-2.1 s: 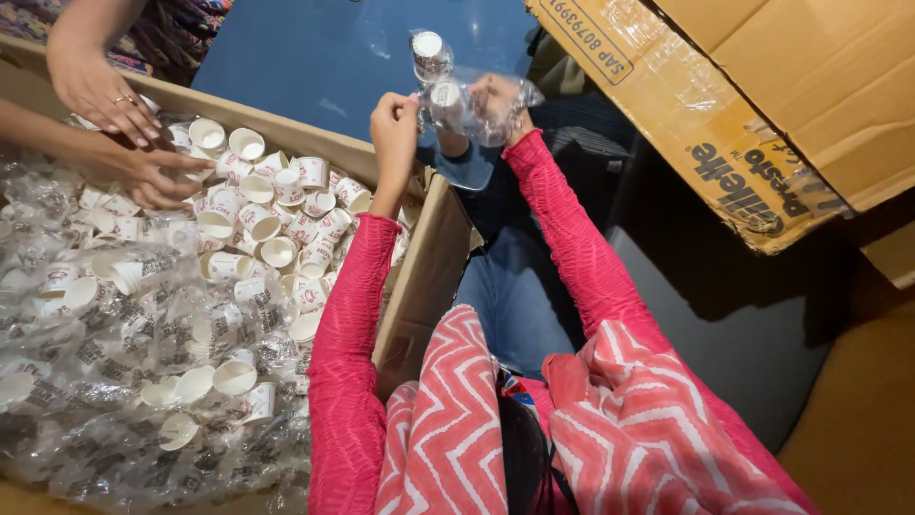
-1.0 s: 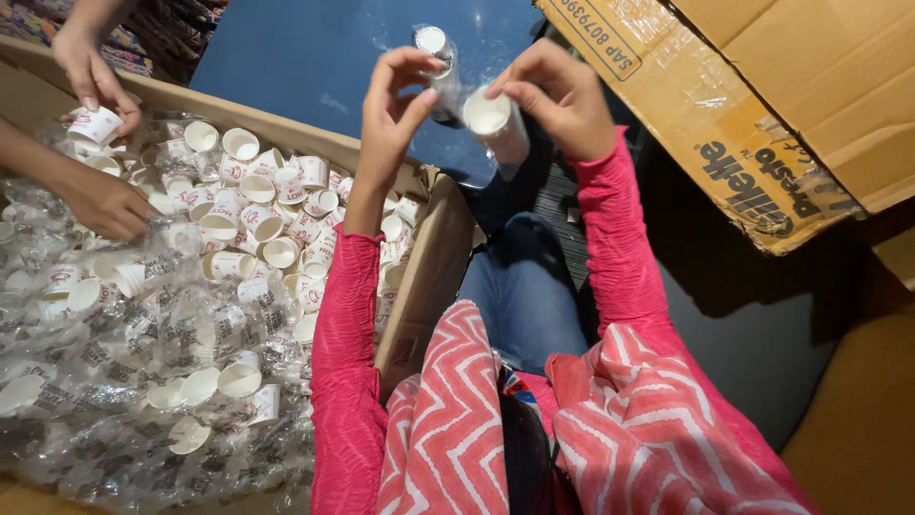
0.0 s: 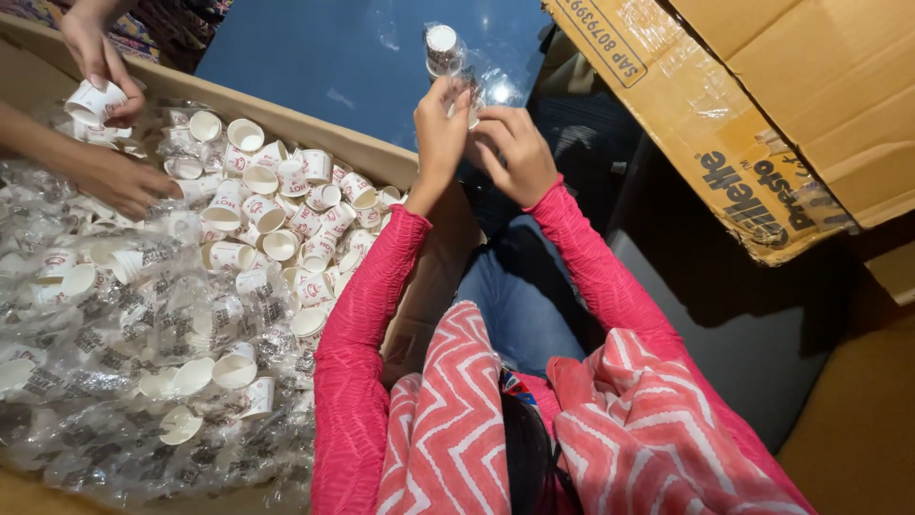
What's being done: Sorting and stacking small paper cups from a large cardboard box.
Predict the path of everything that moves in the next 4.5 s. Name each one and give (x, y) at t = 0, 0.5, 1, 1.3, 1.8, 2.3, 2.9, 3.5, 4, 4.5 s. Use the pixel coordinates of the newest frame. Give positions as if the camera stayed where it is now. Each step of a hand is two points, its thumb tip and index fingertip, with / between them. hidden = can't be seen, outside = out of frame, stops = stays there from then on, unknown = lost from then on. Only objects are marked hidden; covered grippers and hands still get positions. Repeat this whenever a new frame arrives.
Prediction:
plastic-wrapped stack of paper cups: (476, 114) (511, 117) (501, 129) (499, 129) (494, 136) (475, 92) (421, 56) stops
unwrapped stack of paper cups: hidden hidden hidden hidden hidden hidden hidden (320, 161) (321, 178) (358, 162)
left hand: (467, 91)/(463, 86) (505, 126)/(500, 103) (495, 122)/(492, 103) (504, 143)/(489, 133) (451, 124)/(442, 124) (449, 136)/(443, 115) (424, 128)/(421, 106) (335, 162)/(303, 143) (333, 191)/(314, 161) (317, 170)/(309, 153)
right hand: (484, 140)/(483, 120) (506, 133)/(524, 75) (490, 147)/(501, 120) (491, 145)/(506, 107) (504, 155)/(528, 119) (462, 117)/(491, 78) (428, 98)/(450, 46) (369, 145)/(359, 133) (342, 176)/(341, 180) (341, 191)/(350, 167)

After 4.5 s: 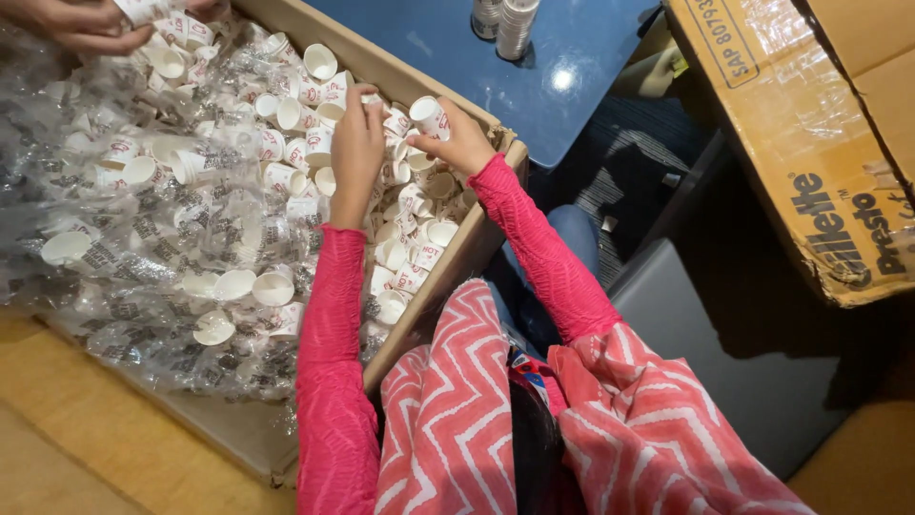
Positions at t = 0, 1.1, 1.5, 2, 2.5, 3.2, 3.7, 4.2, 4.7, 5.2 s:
unwrapped stack of paper cups: (430, 119) (437, 126) (437, 124) (441, 113) (442, 116) (447, 112) (500, 104) (554, 98) (568, 99) (568, 99)
small white paper cup: (372, 104) (414, 127) hidden hidden hidden hidden hidden hidden hidden hidden
small white paper cup: hidden hidden hidden (378, 129) (415, 119) hidden hidden hidden hidden hidden
small white paper cup: hidden hidden hidden hidden hidden (389, 86) (456, 110) hidden hidden hidden
small white paper cup: hidden hidden hidden hidden hidden hidden hidden hidden (432, 134) (547, 65)
left hand: (388, 118)/(384, 99) (417, 132)/(405, 108) (388, 114)/(390, 111) (388, 140)/(373, 108) (417, 119)/(401, 96) (408, 104)/(390, 79) (464, 135)/(459, 86) (446, 121)/(433, 100) (440, 145)/(418, 118) (511, 151)/(495, 84)
right hand: (408, 145)/(421, 122) (425, 151)/(423, 116) (413, 158)/(420, 123) (417, 146)/(427, 113) (420, 150)/(419, 99) (425, 145)/(426, 104) (457, 138)/(471, 80) (511, 115)/(546, 79) (563, 108)/(580, 79) (526, 87)/(543, 36)

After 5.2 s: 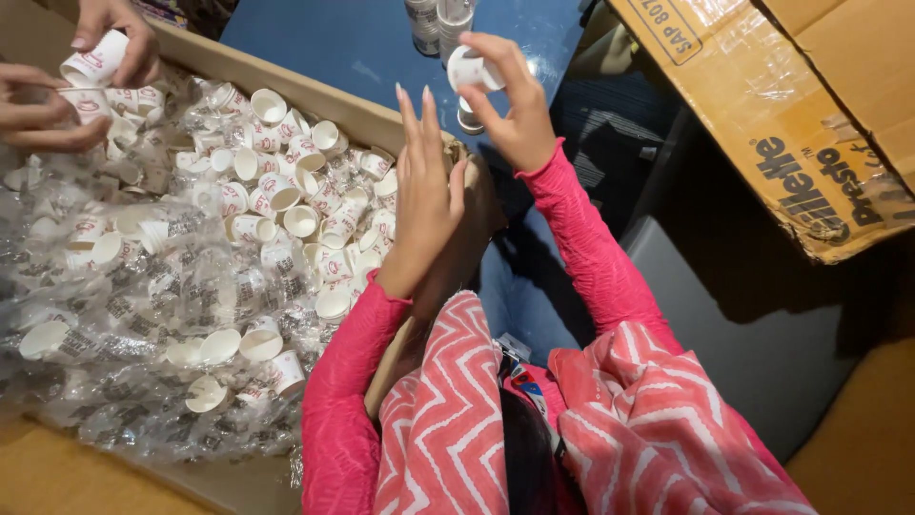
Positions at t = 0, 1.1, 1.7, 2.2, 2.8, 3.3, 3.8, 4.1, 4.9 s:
small white paper cup: hidden (458, 121) (491, 94) (486, 92) hidden hidden hidden hidden hidden
small white paper cup: hidden hidden (447, 186) (429, 175) (488, 89) (484, 95) (482, 92) hidden hidden
small white paper cup: hidden hidden hidden hidden hidden (423, 170) (387, 132) (438, 122) (481, 78)
left hand: (456, 159)/(424, 97) (430, 139)/(437, 124) (430, 184)/(431, 161) (415, 191)/(403, 169) (452, 176)/(432, 128) (431, 172)/(424, 152) (412, 141)/(380, 126) (442, 130)/(426, 84) (441, 187)/(422, 158)
right hand: (458, 94)/(462, 43) (450, 136)/(455, 88) (477, 104)/(486, 76) (476, 89)/(487, 52) (455, 112)/(470, 67) (469, 112)/(471, 77) (469, 117)/(479, 60) (443, 151)/(436, 97) (481, 105)/(479, 74)

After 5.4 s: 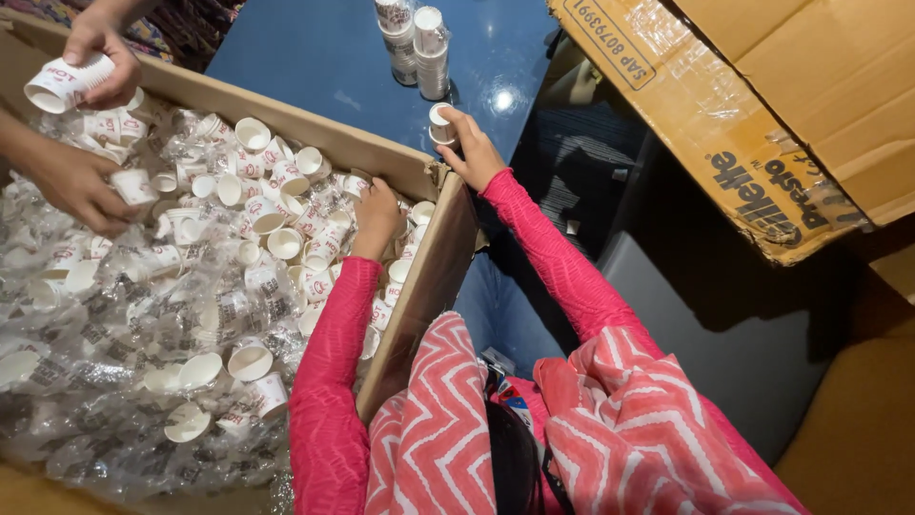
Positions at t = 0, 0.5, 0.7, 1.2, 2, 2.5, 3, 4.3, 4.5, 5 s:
small white paper cup: (357, 186) (362, 178) (356, 153) (429, 119) (439, 124) (436, 128) hidden hidden hidden hidden
small white paper cup: hidden hidden hidden hidden (372, 201) (349, 148) (442, 121) (435, 118) hidden hidden
small white paper cup: hidden hidden hidden hidden hidden hidden hidden (287, 149) (342, 123) (433, 125)
left hand: (395, 204)/(377, 182) (375, 185)/(346, 174) (367, 174)/(341, 143) (371, 189)/(349, 158) (378, 205)/(359, 193) (365, 153)/(340, 141) (453, 130)/(428, 107) (284, 131)/(279, 144) (357, 119)/(333, 115) (424, 144)/(429, 75)
right hand: (438, 147)/(445, 107) (442, 157)/(441, 116) (398, 186)/(409, 113) (424, 140)/(426, 98) (432, 143)/(436, 108) (430, 150)/(433, 118) (439, 147)/(448, 98) (431, 145)/(439, 105) (430, 145)/(437, 103) (436, 156)/(440, 111)

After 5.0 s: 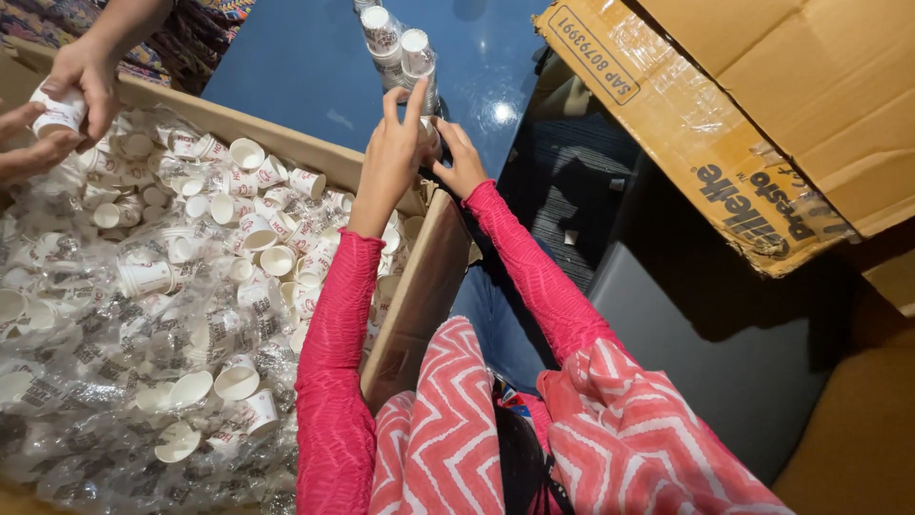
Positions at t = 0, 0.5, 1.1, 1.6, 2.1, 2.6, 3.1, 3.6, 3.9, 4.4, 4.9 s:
small white paper cup: (307, 183) (307, 183) (307, 183) (307, 183) (302, 186) (333, 113) (437, 125) (432, 124) hidden hidden hidden
small white paper cup: hidden hidden hidden hidden hidden hidden (300, 180) (303, 185) (286, 169) (429, 127) (434, 126)
left hand: (418, 147)/(420, 79) (455, 132)/(430, 94) (425, 127)/(412, 104) (313, 209)/(293, 199) (317, 189)/(286, 172) (346, 112)/(315, 101) (439, 137)/(429, 90) (311, 192)/(289, 171) (295, 167)/(274, 156) (440, 141)/(435, 115) (445, 136)/(428, 102)
right hand: (430, 159)/(432, 115) (429, 156)/(432, 113) (423, 155)/(437, 121) (413, 155)/(431, 125) (413, 157)/(431, 126) (412, 154)/(430, 124) (432, 152)/(443, 101) (418, 155)/(436, 112) (418, 154)/(434, 114) (428, 160)/(437, 121) (425, 168)/(437, 108)

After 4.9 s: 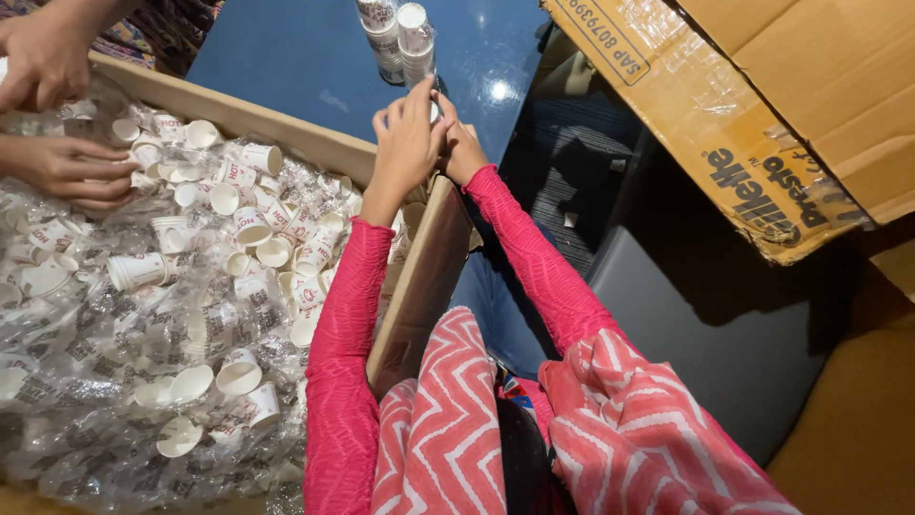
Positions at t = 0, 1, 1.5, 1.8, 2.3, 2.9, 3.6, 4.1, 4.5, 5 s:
small white paper cup: hidden (289, 170) (369, 98) (424, 107) (424, 109) (419, 119) hidden hidden hidden hidden
small white paper cup: hidden hidden hidden hidden hidden hidden hidden (321, 216) (415, 114) (419, 111)
left hand: (444, 122)/(427, 87) (305, 164)/(274, 158) (379, 104)/(349, 75) (426, 128)/(423, 89) (423, 129)/(413, 101) (247, 193)/(211, 194) (328, 227)/(308, 217) (343, 234)/(337, 219) (419, 126)/(399, 96) (339, 115)/(334, 115)
right hand: (423, 156)/(435, 93) (410, 150)/(428, 112) (413, 154)/(429, 115) (425, 150)/(426, 121) (422, 153)/(427, 120) (408, 159)/(422, 120) (414, 155)/(428, 117) (413, 156)/(425, 119) (415, 158)/(426, 120) (412, 152)/(424, 110)

